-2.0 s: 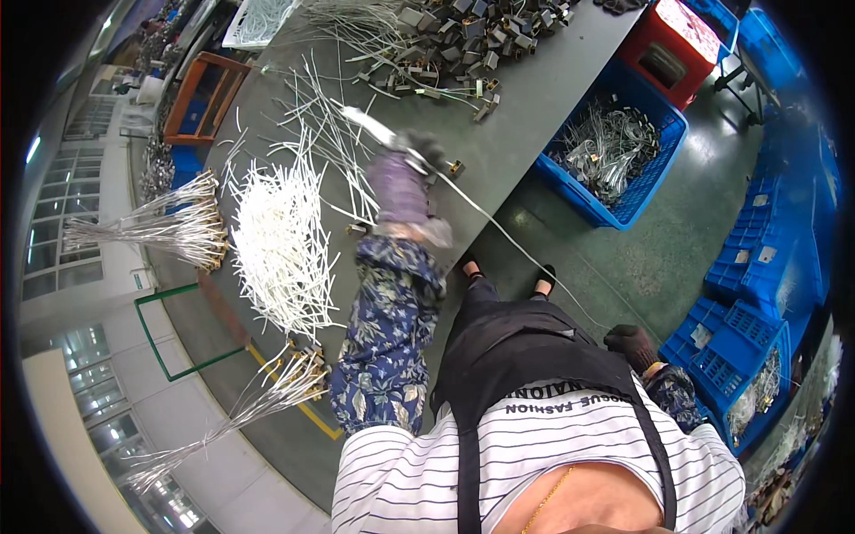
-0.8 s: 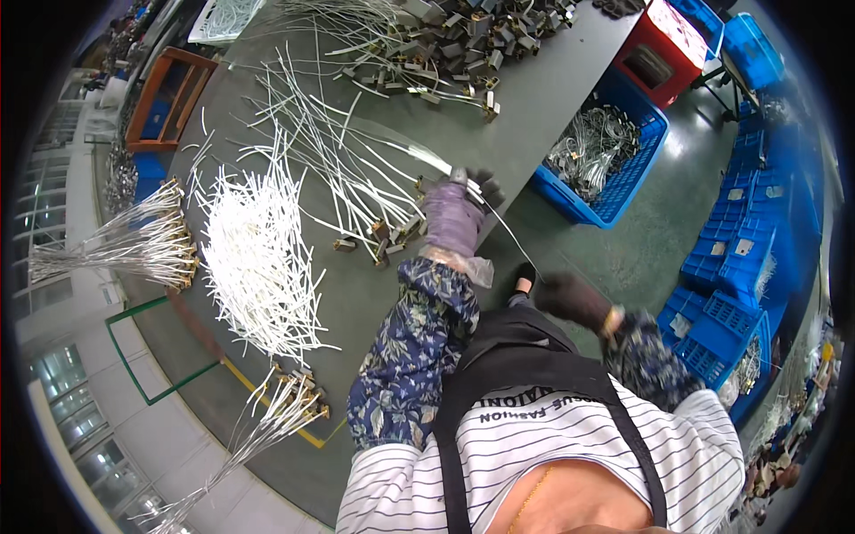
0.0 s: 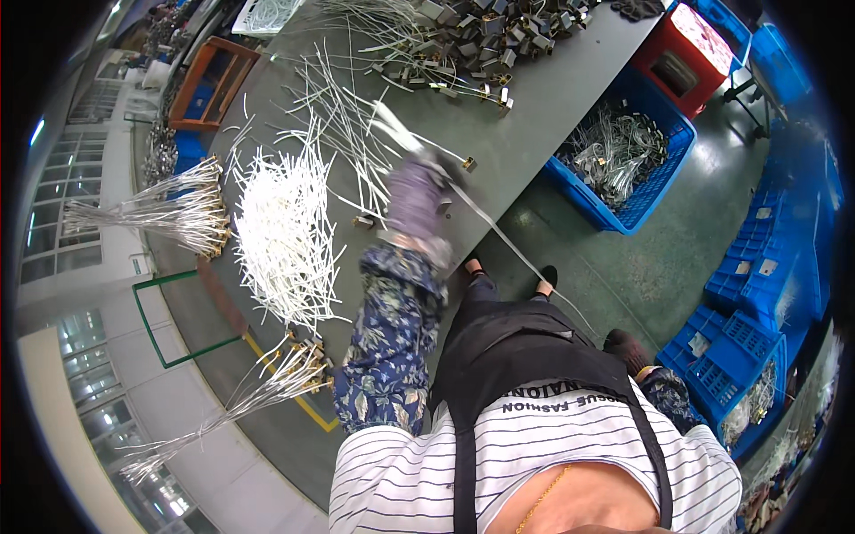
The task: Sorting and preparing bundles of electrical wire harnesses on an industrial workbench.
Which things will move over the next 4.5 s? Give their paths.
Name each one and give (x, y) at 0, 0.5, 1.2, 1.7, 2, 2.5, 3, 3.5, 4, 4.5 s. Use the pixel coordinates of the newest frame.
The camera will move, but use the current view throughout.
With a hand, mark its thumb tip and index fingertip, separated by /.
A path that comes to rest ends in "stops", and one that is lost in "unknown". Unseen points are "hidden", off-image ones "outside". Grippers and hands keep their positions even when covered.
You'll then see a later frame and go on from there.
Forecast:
thin wire with brass connector: (514, 248) (434, 191) hidden hidden hidden hidden hidden hidden hidden hidden
thin wire with brass connector: hidden hidden (458, 153) (515, 243) (510, 245) (484, 211) (407, 134) hidden hidden hidden
thin wire with brass connector: hidden hidden (460, 108) (460, 108) (460, 108) (460, 108) (460, 106) (493, 225) (500, 245) (450, 215)
few white insulating sleeves: (398, 131) (416, 168) (438, 145) (350, 116) (328, 116) hidden hidden hidden hidden hidden
left hand: (434, 150)/(444, 158) (426, 175)/(430, 186) (459, 156)/(471, 156) (369, 118)/(386, 114) (348, 117)/(364, 115) (419, 170)/(425, 168) (368, 150)/(375, 158) (429, 145)/(438, 147) (343, 122)/(356, 120) (408, 171)/(420, 177)
right hand: (605, 352)/(607, 345) (503, 244)/(507, 210) (547, 244)/(547, 239) (612, 349)/(612, 348) (615, 345)/(615, 344) (583, 308)/(584, 305) (508, 163)/(512, 129) (582, 346)/(583, 339) (605, 352)/(609, 345) (561, 296)/(561, 280)

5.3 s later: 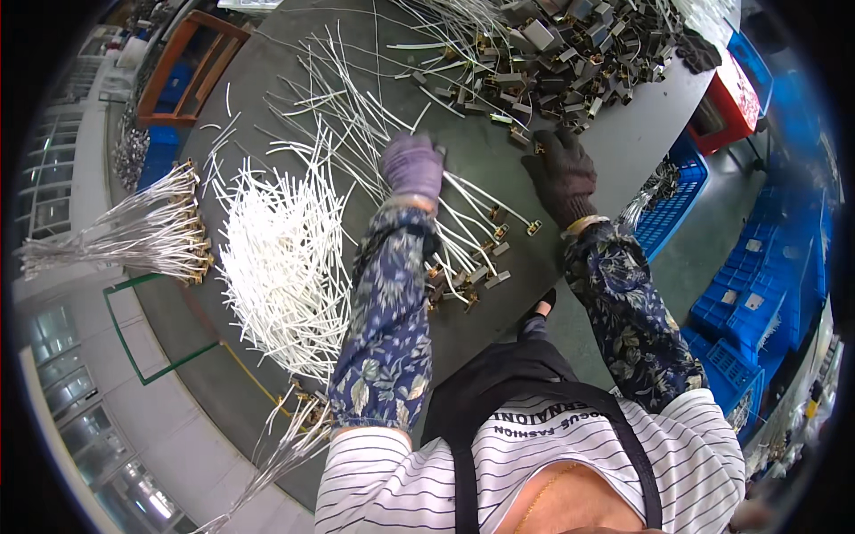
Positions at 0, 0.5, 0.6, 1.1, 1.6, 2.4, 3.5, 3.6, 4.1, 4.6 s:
thin wire with brass connector: hidden (482, 107) (482, 107) (505, 122) (526, 235) (566, 299) hidden hidden hidden hidden
thin wire with brass connector: hidden hidden hidden hidden hidden hidden (549, 133) (558, 180) (564, 296) (563, 305)
few white insulating sleeves: hidden hidden (407, 107) (351, 107) (500, 190) (511, 213) (488, 189) (542, 190) (445, 154) (419, 164)
left hand: (442, 151)/(423, 148) (401, 116)/(384, 124) (412, 125)/(395, 130) (364, 120)/(372, 123) (527, 223)/(533, 220) (545, 242)/(551, 248) (515, 222)/(519, 226) (551, 223)/(557, 226) (473, 172)/(481, 165) (458, 188)/(470, 184)
right hand: (530, 159)/(545, 136) (531, 161)/(541, 139) (535, 160)/(544, 138) (547, 177)/(554, 170) (582, 337)/(580, 348) (619, 385)/(617, 389) (571, 217)/(567, 215) (582, 299)/(581, 293) (618, 402)/(618, 403) (628, 395)/(628, 397)

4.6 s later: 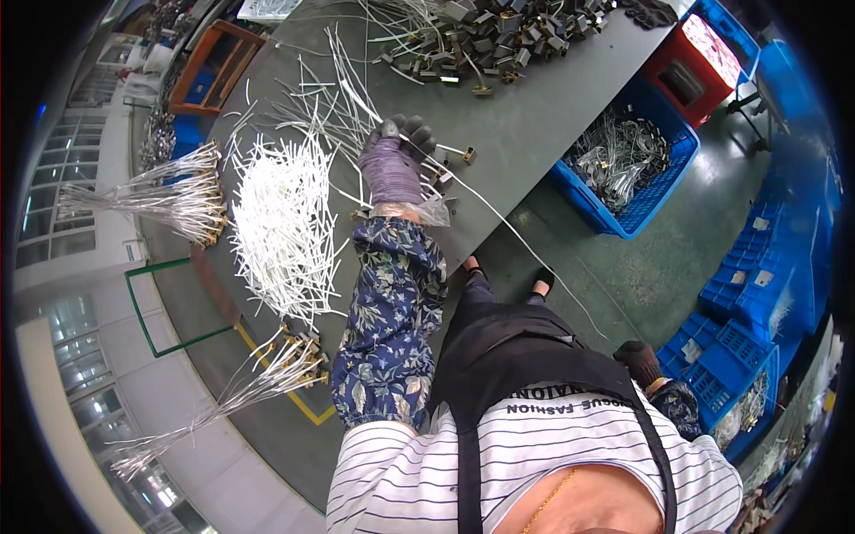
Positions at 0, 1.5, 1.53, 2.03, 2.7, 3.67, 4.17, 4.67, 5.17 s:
bundle of sleeved wires with brass connectors: (350, 127) (369, 121) (370, 121) (317, 96) outside (312, 59) (296, 39) (225, 74) (222, 80)
left hand: (396, 122)/(407, 121) (468, 169)/(458, 167) (465, 166)/(458, 167) (331, 70)/(332, 72) outside (268, 10)/(276, 11) (254, 21)/(273, 19) (204, 73)/(260, 47) (216, 97)/(269, 63)
right hand: (615, 354)/(617, 359) (403, 158)/(420, 133) (408, 159)/(421, 132) (419, 142)/(410, 130) (368, 123)/(339, 97) unknown

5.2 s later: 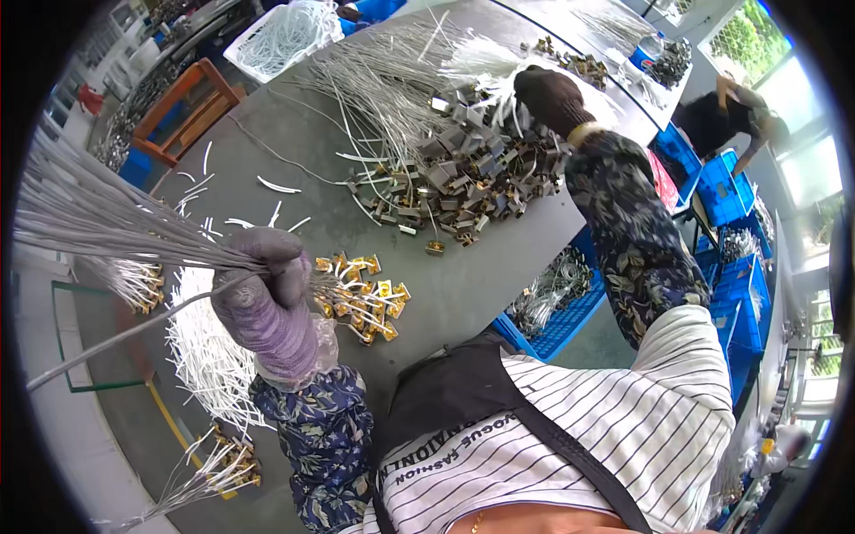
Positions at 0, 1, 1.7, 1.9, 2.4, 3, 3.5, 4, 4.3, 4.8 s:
bundle of sleeved wires with brass connectors: (234, 256) (358, 162) (301, 205) (315, 189) (299, 213) (319, 197) (325, 221) (316, 234) (308, 211) (323, 199)
long white tie strip: (518, 87) (302, 405) (322, 227) (280, 229) (297, 241) (328, 223) (318, 232) (321, 238) (354, 258) (337, 208)
left hand: (237, 298)/(282, 240) (314, 205)/(310, 180) (268, 227)/(301, 208) (309, 212)/(301, 202) (321, 271)/(297, 253) (318, 245)/(290, 217) (208, 231)/(247, 234) (327, 286)/(290, 233) (376, 300)/(349, 271) (329, 232)/(296, 196)
right hand: (521, 91)/(520, 86) (377, 358)/(332, 362) (349, 232)/(321, 221) (331, 257)/(301, 245) (345, 254)/(323, 228) (367, 226)/(326, 208) (379, 266)/(365, 249) (364, 246)/(333, 224) (352, 223)/(309, 217) (357, 193)/(336, 190)

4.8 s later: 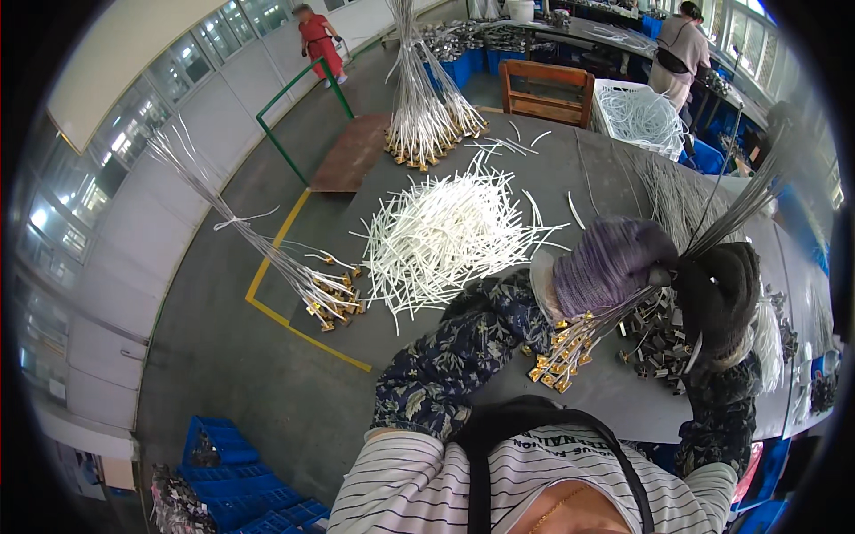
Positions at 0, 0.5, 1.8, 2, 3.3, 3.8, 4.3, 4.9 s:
bundle of sleeved wires with brass connectors: (679, 264) (634, 275) (307, 247) stops
long white tie strip: (675, 274) (642, 274) (263, 240) stops
handful of white insulating sleeves: hidden hidden (501, 231) (509, 229) (510, 262) (495, 261) (471, 253) (513, 343)
left hand: (665, 279)/(673, 250) (633, 291)/(635, 282) (515, 285)/(515, 242) (510, 264)/(510, 230) (522, 258)/(520, 260) (510, 257)/(511, 260) (482, 237)/(482, 242) (518, 360)/(518, 359)
right hand: (688, 278)/(693, 269) (611, 324)/(606, 308) (526, 395)/(530, 386) (537, 380)/(536, 378) (525, 279)/(526, 272) (544, 270)/(550, 263) (526, 269)/(537, 262) (536, 302)/(529, 293)

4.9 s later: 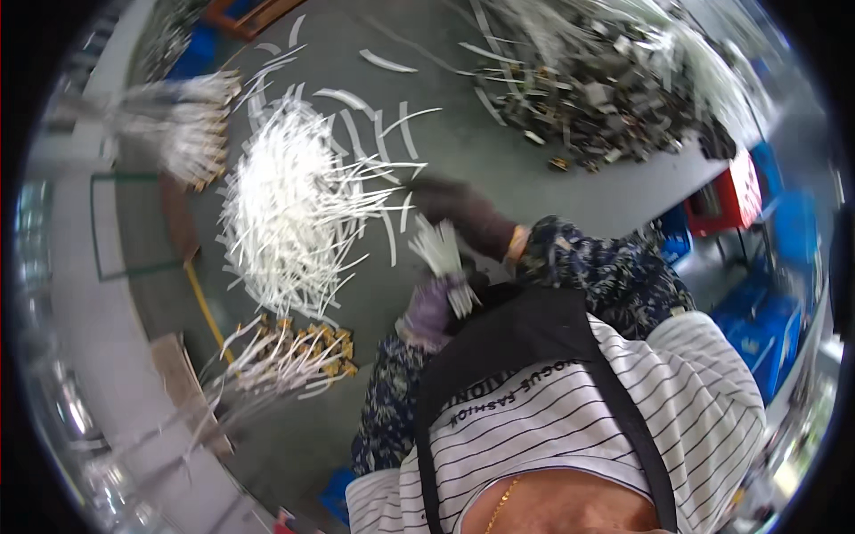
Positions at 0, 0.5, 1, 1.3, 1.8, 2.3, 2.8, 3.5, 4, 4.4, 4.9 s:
handful of white insulating sleeves: (444, 264) (396, 176) (444, 220) (551, 228) (481, 163) (427, 151) (445, 175) (458, 186) (495, 230) (530, 169) (453, 93)
thin wire with brass connector: hidden hidden (582, 180) (578, 217) (576, 289) (566, 290) (527, 259) (511, 139) stops
thin wire with brass connector: hidden hidden hidden hidden hidden hidden hidden hidden (588, 148) (566, 172) (541, 248)
left hand: (463, 272)/(463, 266) (423, 193)/(411, 176) (465, 228)/(462, 229) (563, 232)/(571, 237) (503, 156)/(508, 153) (451, 138)/(461, 141) (477, 180)/(480, 187) (474, 201)/(482, 207) (487, 214)/(487, 201) (543, 172)/(547, 177) (482, 92)/(484, 95)
right hand: (428, 205)/(414, 198) (557, 162)/(562, 157) (583, 270)/(583, 268) (581, 312)/(574, 307) (600, 377)/(599, 384) (607, 372)/(605, 379) (592, 345)/(588, 343) (552, 149)/(559, 133) (595, 233)/(596, 221) (568, 286)/(567, 275) (590, 374)/(588, 376)

